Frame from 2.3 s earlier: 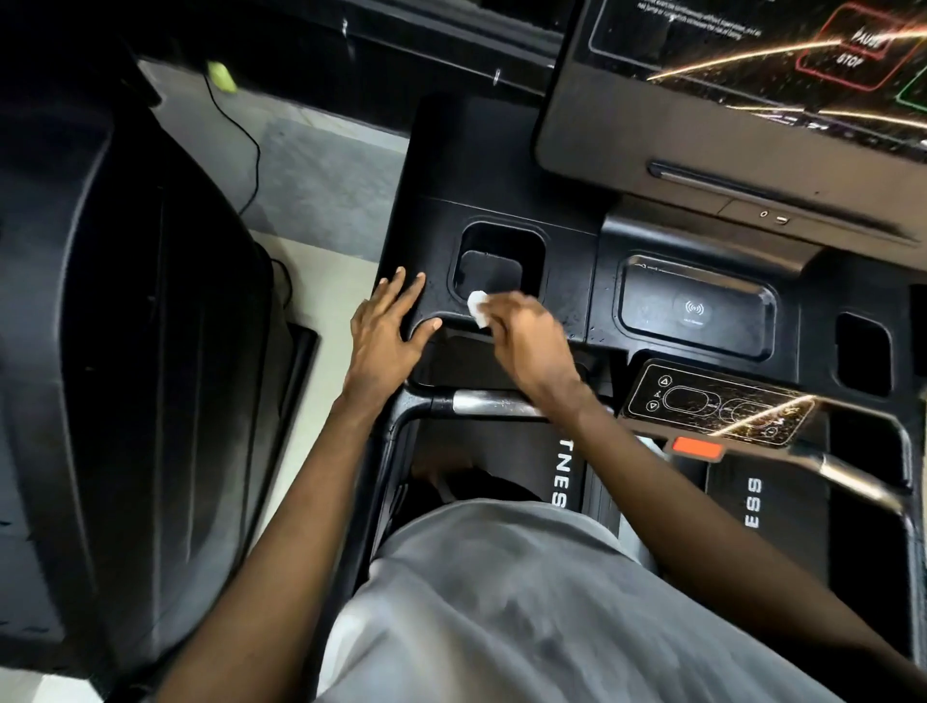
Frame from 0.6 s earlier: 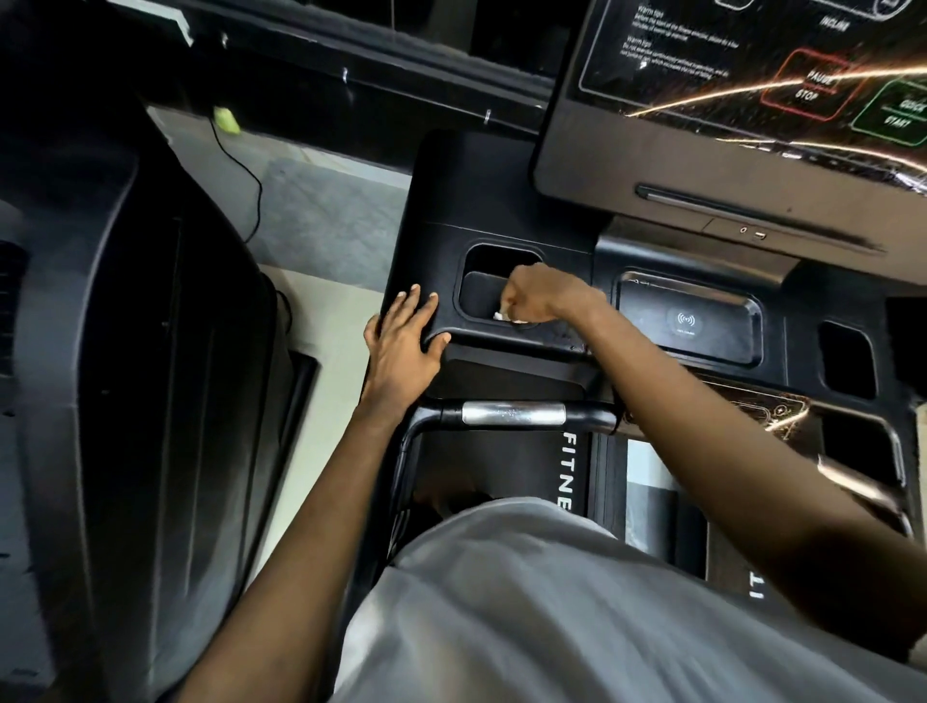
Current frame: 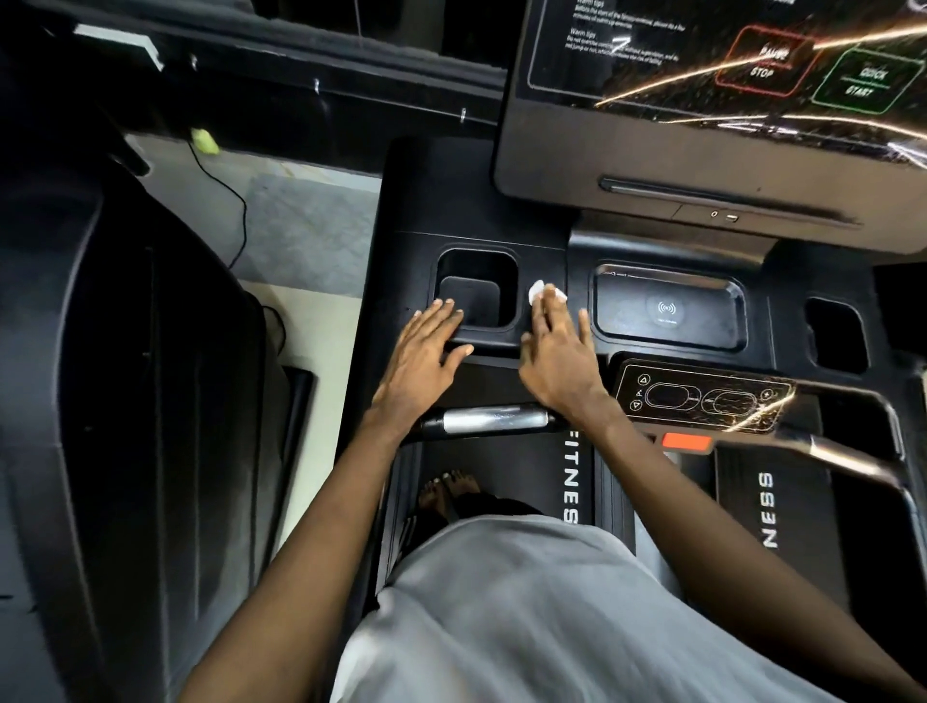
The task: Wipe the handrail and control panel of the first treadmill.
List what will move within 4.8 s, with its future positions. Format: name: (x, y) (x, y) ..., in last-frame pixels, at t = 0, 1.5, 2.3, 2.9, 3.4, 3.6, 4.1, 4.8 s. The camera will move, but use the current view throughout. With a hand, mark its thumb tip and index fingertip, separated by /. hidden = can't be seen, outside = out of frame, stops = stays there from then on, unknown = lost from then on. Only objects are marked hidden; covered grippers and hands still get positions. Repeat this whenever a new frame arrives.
small white wipe: (543, 291) (560, 277) (592, 329) (624, 323) (627, 273) (615, 278) (653, 294) (639, 338)
left hand: (467, 347)/(453, 310) (511, 347)/(505, 307) (551, 348)/(516, 295) (562, 334)/(515, 289) (567, 325)/(516, 285) (571, 320)/(518, 282) (577, 325)/(562, 284) (587, 330)/(576, 291)
right hand: (527, 328)/(546, 289) (523, 311)/(555, 278) (602, 340)/(580, 324) (639, 341)/(609, 324) (627, 309)/(619, 271) (617, 312)/(607, 270) (661, 319)/(640, 294) (666, 346)/(631, 335)

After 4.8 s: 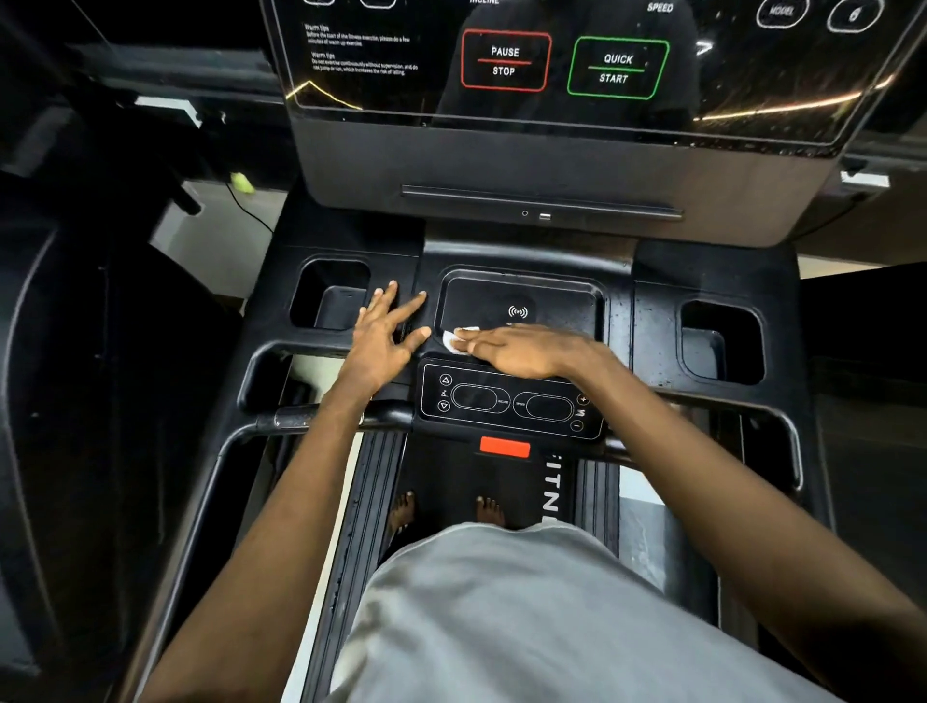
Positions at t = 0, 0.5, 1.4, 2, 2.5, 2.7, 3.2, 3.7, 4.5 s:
small white wipe: (458, 339) (490, 344) (543, 345) (575, 347) (538, 317) (493, 300) (456, 281) (488, 284) (613, 296)
left hand: (429, 334)/(422, 295) (445, 346)/(445, 316) (477, 352)/(477, 336) (512, 374)/(504, 344) (546, 376)/(523, 351) (547, 376)/(519, 357) (549, 371)/(504, 363) (547, 370)/(512, 355) (592, 376)/(566, 342)
right hand: (475, 347)/(461, 337) (504, 348)/(490, 337) (548, 345)/(545, 335) (586, 348)/(582, 333) (552, 341)/(534, 311) (505, 333)/(487, 298) (475, 310)/(451, 278) (508, 310)/(488, 277) (609, 336)/(615, 292)

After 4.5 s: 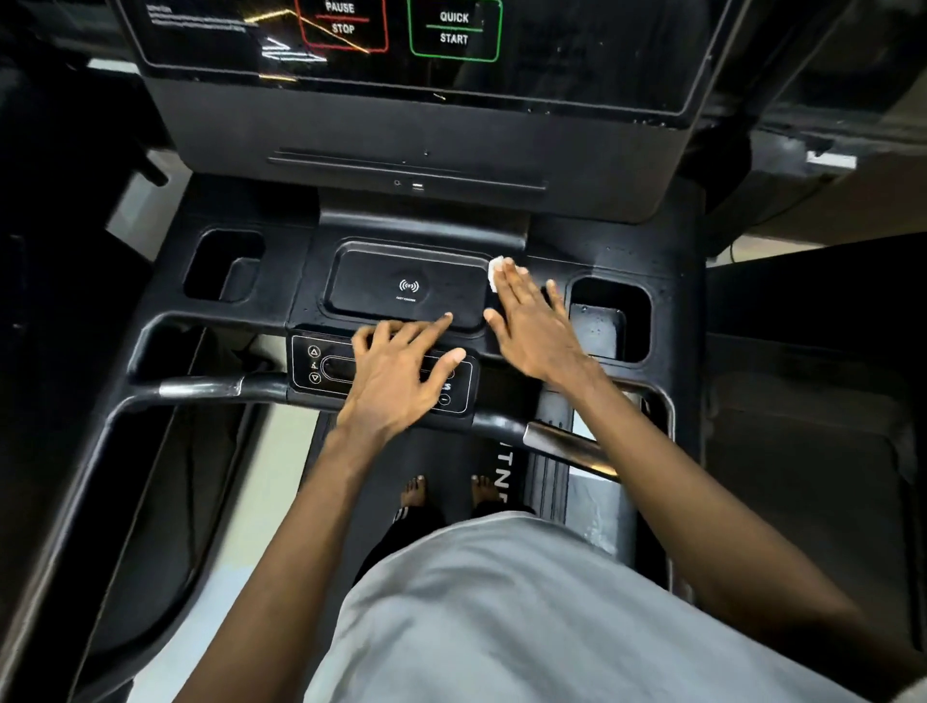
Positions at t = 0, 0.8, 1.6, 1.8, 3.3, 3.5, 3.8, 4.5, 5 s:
small white wipe: (498, 271) (545, 288) (521, 246) (543, 287) (674, 327) (659, 349) (667, 318) (658, 283) (642, 246)
left hand: (455, 350)/(442, 316) (454, 346)/(449, 325) (495, 360)/(476, 316) (488, 353)/(476, 320) (556, 371)/(565, 295) (555, 370)/(579, 307) (555, 371)/(569, 296) (559, 375)/(557, 285) (551, 372)/(543, 274)
right hand: (492, 311)/(502, 267) (525, 321)/(554, 287) (508, 280)/(525, 244) (535, 324)/(549, 282) (640, 354)/(677, 331) (630, 372)/(670, 347) (633, 342)/(674, 318) (637, 315)/(670, 286) (614, 274)/(648, 247)

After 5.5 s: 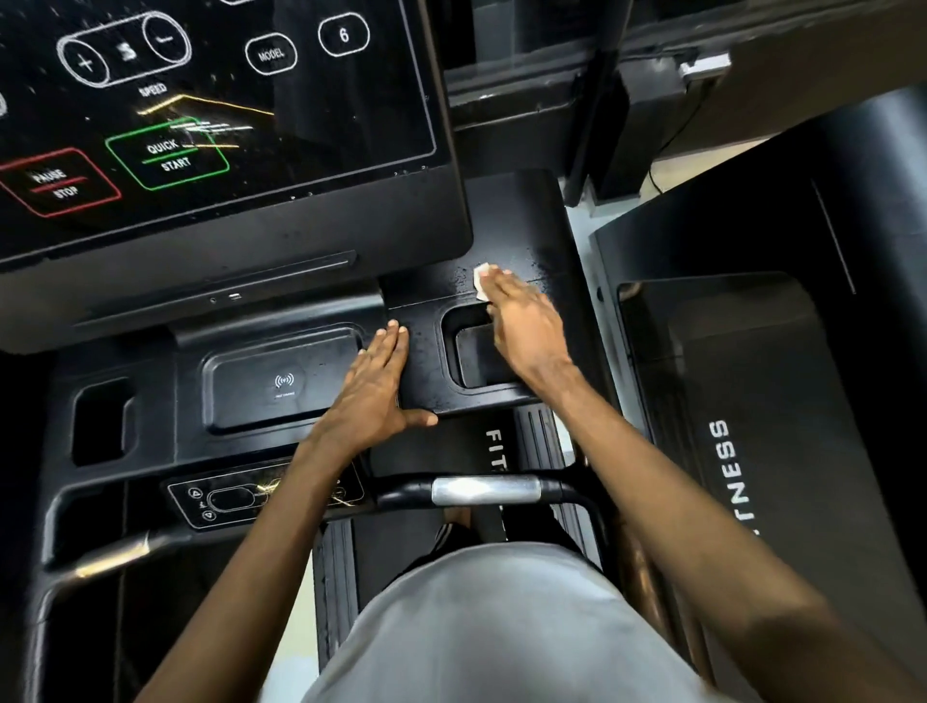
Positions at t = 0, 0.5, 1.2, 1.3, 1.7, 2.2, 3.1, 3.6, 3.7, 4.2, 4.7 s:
small white wipe: (482, 280) (481, 338) (499, 322) (496, 330) (488, 357) (477, 395) (403, 243) (372, 228) (406, 210) (402, 206) (415, 181)
left hand: (436, 418)/(399, 325) (439, 414)/(399, 323) (438, 416)/(398, 324) (436, 416)/(398, 325) (412, 428)/(400, 329) (393, 404)/(381, 353) (281, 309)/(244, 246) (267, 283)/(210, 204) (260, 278)/(208, 200) (244, 180)/(188, 60) (173, 25)/outside
right hand: (501, 305)/(492, 275) (501, 348)/(499, 349) (499, 348)/(502, 337) (504, 356)/(505, 349) (478, 375)/(468, 384) (467, 399)/(466, 390) (414, 269)/(404, 251) (362, 286)/(366, 231) (374, 278)/(393, 216) (369, 255)/(395, 200) (331, 190)/(411, 152)

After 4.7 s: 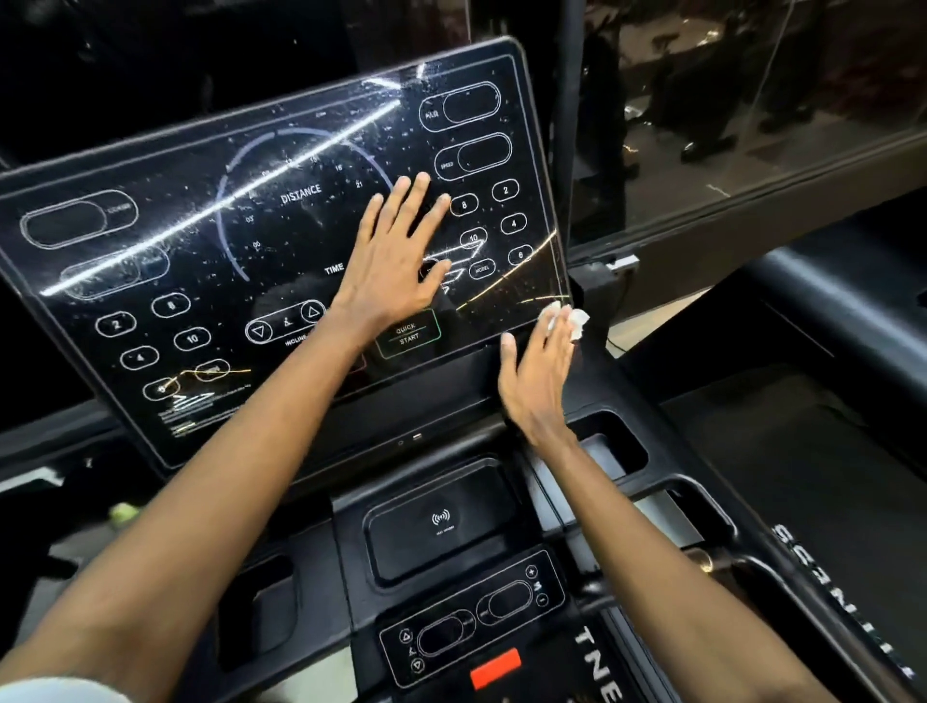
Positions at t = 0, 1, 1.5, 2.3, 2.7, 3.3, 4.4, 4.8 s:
small white wipe: (566, 322) (566, 264) (522, 177) (506, 74) (499, 86) (509, 98) (482, 160) (503, 248)
left hand: (443, 262)/(438, 195) (427, 184)/(411, 109) (417, 148)/(388, 64) (404, 144)/(375, 59) (401, 144)/(375, 62) (381, 140)/(359, 62) (375, 163)/(342, 66) (382, 166)/(341, 71)
right hand: (512, 337)/(554, 309) (506, 286)/(553, 255) (484, 209)/(516, 167) (462, 129)/(495, 76) (478, 125)/(484, 90) (467, 129)/(494, 83) (445, 190)/(474, 141) (459, 259)/(497, 225)

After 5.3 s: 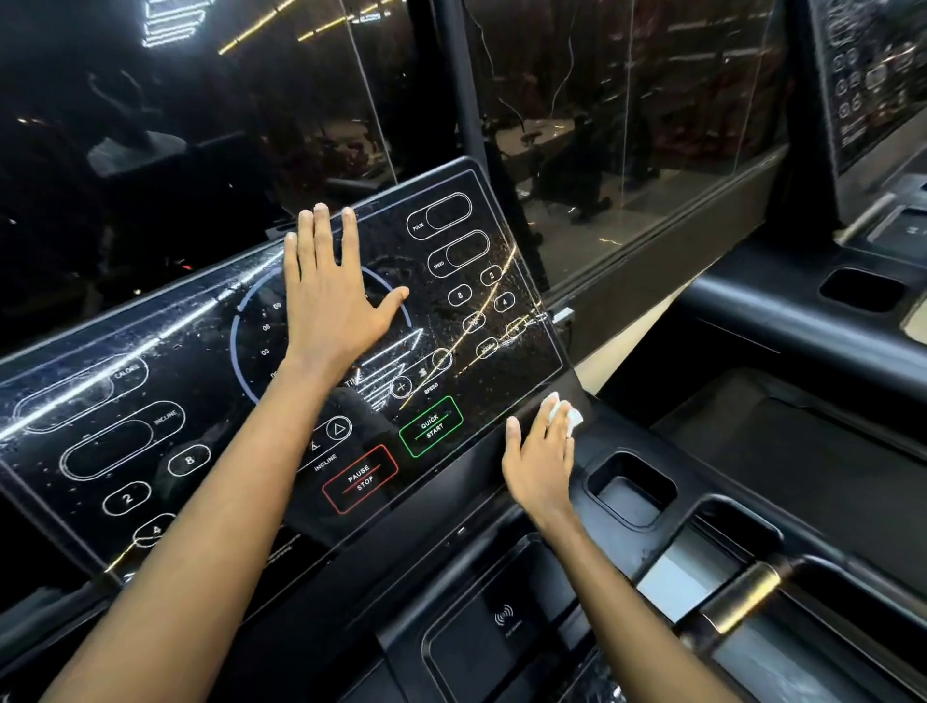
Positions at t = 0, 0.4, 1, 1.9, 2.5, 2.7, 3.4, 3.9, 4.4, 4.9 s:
small white wipe: (565, 415) (577, 418) (549, 403) (491, 362) (416, 250) (396, 213) (353, 250) (352, 257) (378, 267) (409, 369)
left hand: (402, 285)/(339, 209) (402, 284)/(340, 208) (373, 284)/(320, 209) (352, 291)/(306, 217) (320, 300)/(276, 224) (310, 302)/(268, 227) (285, 311)/(237, 239) (261, 322)/(209, 249) (221, 340)/(161, 270) (257, 335)/(194, 261)
right hand: (515, 423)/(554, 400) (537, 421)/(571, 399) (492, 419)/(530, 388) (444, 392)/(479, 350) (378, 287)/(403, 239) (351, 257)/(377, 206) (327, 311)/(336, 249) (330, 314)/(332, 255) (341, 325)/(356, 270) (366, 412)/(397, 357)

